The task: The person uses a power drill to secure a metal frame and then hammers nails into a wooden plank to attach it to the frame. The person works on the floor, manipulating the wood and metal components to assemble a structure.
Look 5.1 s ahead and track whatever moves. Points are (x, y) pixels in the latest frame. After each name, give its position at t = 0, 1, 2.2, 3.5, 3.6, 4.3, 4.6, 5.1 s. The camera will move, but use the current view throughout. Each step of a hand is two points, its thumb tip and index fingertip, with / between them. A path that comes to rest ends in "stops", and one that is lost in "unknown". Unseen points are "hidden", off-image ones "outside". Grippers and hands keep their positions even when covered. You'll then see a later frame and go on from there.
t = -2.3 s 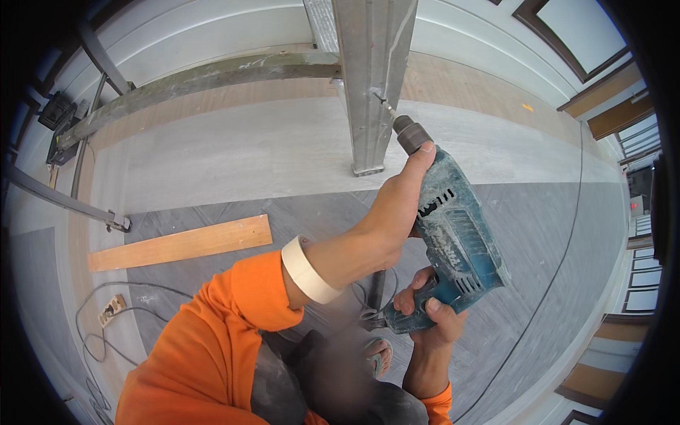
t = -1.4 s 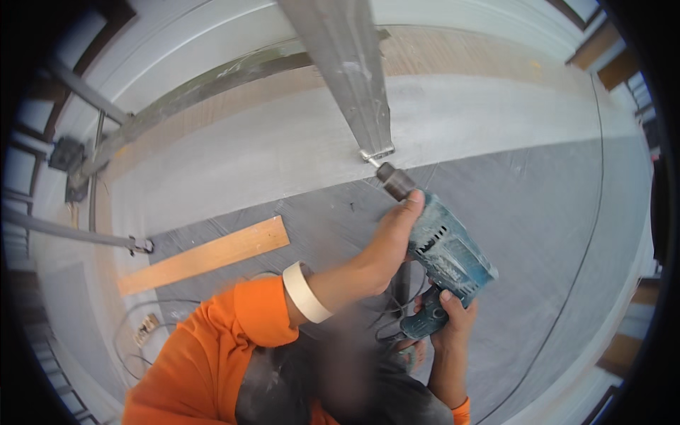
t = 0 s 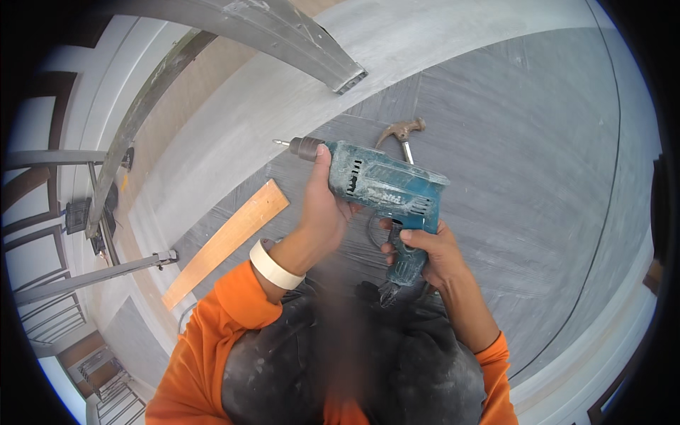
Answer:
teal power drill: (380, 189) (402, 188) (450, 141) (443, 180) (443, 180) (404, 140) (405, 137) (409, 136)
small dark screw: (313, 146) (313, 146) (345, 143) (270, 53) (269, 53) (256, 14) stops
left hand: (319, 147)/(359, 153) (336, 118)/(388, 129) (349, 144)/(338, 148) (239, 43)/(261, 49) (240, 43)/(262, 49) (245, 19)/(266, 9) stops
right hand: (405, 233)/(393, 210) (449, 272)/(390, 208) (463, 239)/(443, 162) (455, 303)/(441, 201) (454, 303)/(440, 201) (410, 236)/(402, 186) (414, 235)/(408, 180) (412, 239)/(405, 179)

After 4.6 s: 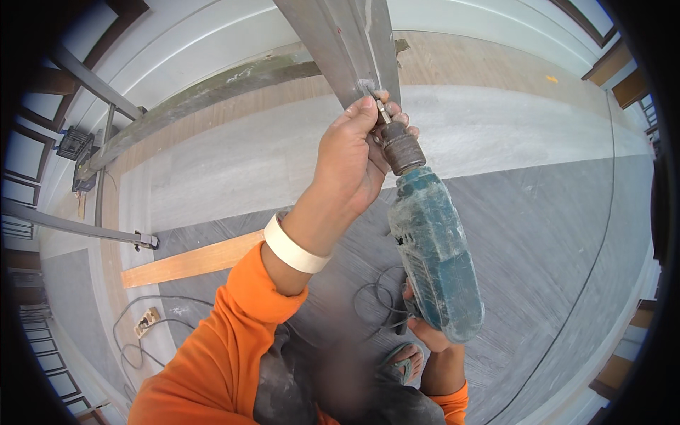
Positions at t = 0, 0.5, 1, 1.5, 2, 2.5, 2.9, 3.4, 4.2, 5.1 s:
teal power drill: (432, 244) (438, 246) (443, 239) (449, 236) (440, 239) (441, 242) (452, 244) (474, 242) (447, 275) (421, 275)
small dark screw: (374, 96) (373, 96) (371, 91) (370, 92) (354, 90) stops
left hand: (367, 97)/(387, 95) (368, 98)/(387, 97) (368, 94)/(385, 93) (368, 92)/(384, 93) outside unknown
right hand: (414, 318)/(424, 277) (414, 322)/(424, 277) (421, 315)/(438, 269) (427, 311)/(473, 247) (426, 314)/(462, 252) (425, 322)/(461, 262) (434, 335)/(441, 291) (449, 330)/(466, 279) (411, 369)/(412, 315) (407, 358)/(390, 308)

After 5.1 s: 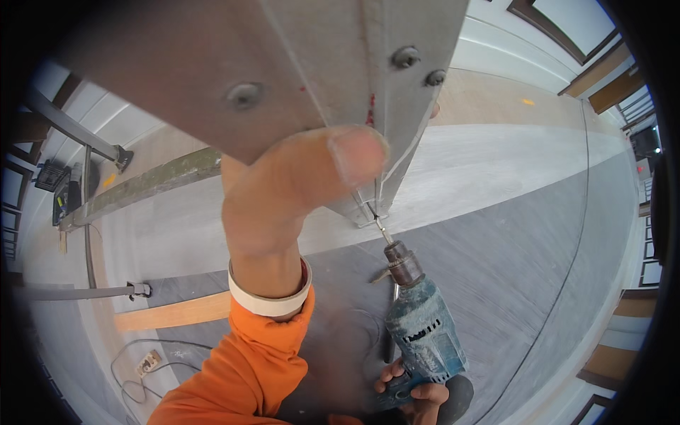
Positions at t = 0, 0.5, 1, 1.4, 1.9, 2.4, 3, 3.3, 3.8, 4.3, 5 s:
teal power drill: (424, 331) (427, 334) (427, 338) (422, 346) (425, 340) (418, 343) (428, 338) (450, 320) (321, 391) (325, 386) (303, 365)
light wooden plank: (191, 311) (191, 311) (191, 311) (191, 311) (191, 311) (191, 311) (191, 311) (191, 311) (227, 366) (237, 351) (285, 371)
left hand: (304, 168)/(278, 138) (277, 203)/(285, 125) (223, 198)/(271, 122) (204, 180)/(293, 116) (193, 189)/(262, 109) (332, 124)/(386, 60) (395, 323)/(398, 332) (446, 299)/(460, 311) (293, 392)/(316, 367) (284, 391)/(308, 365) (281, 361)/(291, 349)
right hand: (418, 394)/(401, 359) (421, 398)/(401, 368) (417, 403)/(410, 363) (412, 406)/(413, 357) (414, 404)/(409, 368) (395, 408)/(403, 364) (422, 386)/(446, 349) (456, 368)/(471, 320) (383, 309)/(367, 279) (365, 299)/(352, 272) (439, 260)/(441, 235)

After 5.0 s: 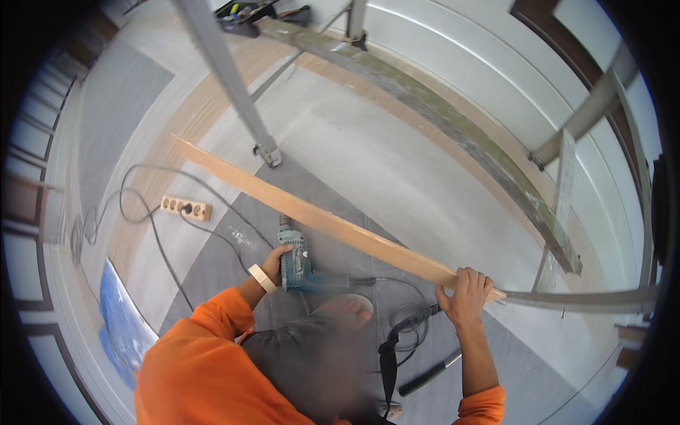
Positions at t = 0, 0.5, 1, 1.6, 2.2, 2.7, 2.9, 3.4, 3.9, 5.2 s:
teal power drill: (297, 263) (297, 268) (330, 290) (330, 290) (330, 290) (330, 290) (330, 290) (330, 290) (330, 290) (286, 245)
light wooden plank: (329, 224) (376, 249) (347, 240) (352, 208) (356, 215) (359, 218) (366, 217) (363, 225) (362, 220) (345, 203)
small dark screw: (452, 204) (452, 204) (452, 204) (551, 288) (549, 292) (551, 297) hidden hidden hidden hidden
left hand: (291, 245)/(302, 247) (300, 262)/(283, 246) (369, 265)/(378, 239) (375, 251)/(379, 209) (383, 253)/(384, 215) (384, 254)/(387, 221) (392, 255)/(395, 222) (382, 257)/(387, 227) (381, 249)/(385, 225) (301, 236)/(273, 222)
right hand: (443, 288)/(460, 269) (444, 321)/(474, 305) (539, 302)/(520, 300) (555, 293)/(543, 305) (550, 294)/(544, 302) (543, 295)/(543, 304) (544, 292)/(543, 300) (548, 294)/(539, 299) (549, 294)/(538, 304) (426, 303)/(435, 298)

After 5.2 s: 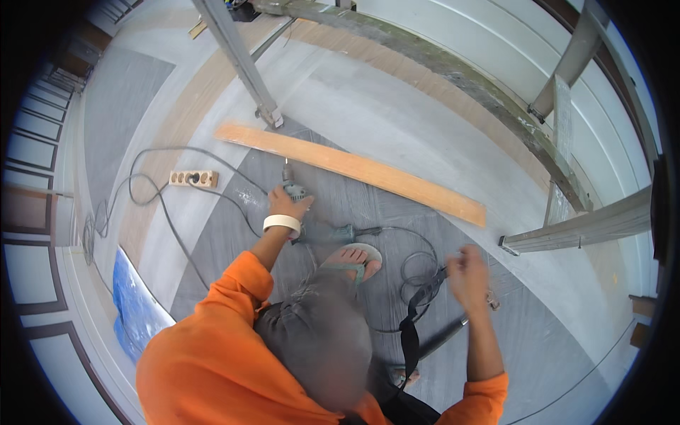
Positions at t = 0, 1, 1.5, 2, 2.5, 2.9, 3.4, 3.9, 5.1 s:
teal power drill: (300, 210) (459, 244) (514, 343) (540, 349) (545, 343) (545, 342) (542, 339) (508, 342) (374, 206)
left hand: (315, 197)/(285, 186) (477, 252)/(469, 212) (551, 295)/(542, 317) (579, 293)/(571, 311) (580, 286)/(571, 304) (582, 288)/(570, 304) (580, 285)/(569, 298) (541, 287)/(532, 303) (343, 158)/(363, 165)
right hand: (450, 255)/(459, 250) (418, 302)/(463, 271) (478, 393)/(516, 359) (500, 383)/(523, 359) (506, 376)/(524, 352) (506, 376)/(524, 351) (507, 375)/(517, 348) (486, 365)/(491, 351) (390, 251)/(370, 238)

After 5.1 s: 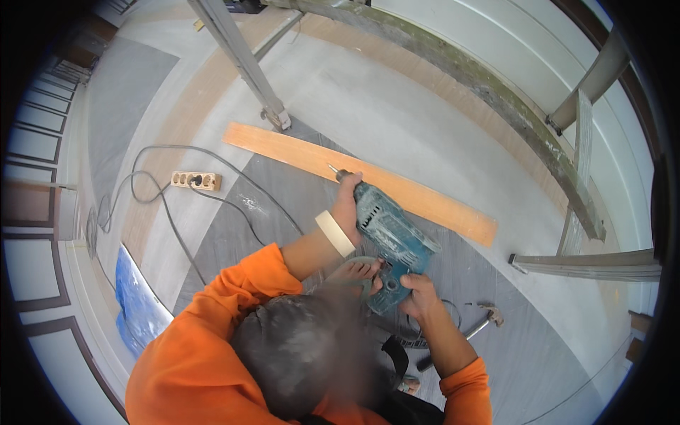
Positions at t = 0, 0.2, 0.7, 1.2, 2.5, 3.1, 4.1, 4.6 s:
teal power drill: (391, 232) (384, 231) (320, 230) (277, 235) (302, 245) stops
light wooden plank: (367, 176) (367, 176) (367, 176) (367, 176) (453, 231) (538, 245) (546, 227) (553, 218)
small dark screw: (592, 284) (592, 284) (592, 284) hidden (584, 339) (570, 304) (545, 252) (547, 244)
left hand: (359, 173)/(380, 180) (351, 170)/(372, 177) (278, 198)/(301, 200) (236, 224)/(253, 223) (391, 224)/(440, 190) (467, 237)/(604, 230) unknown
right hand: (404, 280)/(383, 262) (394, 271)/(376, 255) (372, 260)/(382, 251) (465, 310)/(467, 301) (579, 345)/(581, 337) (572, 333)/(574, 327) (560, 283)/(568, 275) (558, 272)/(572, 276)

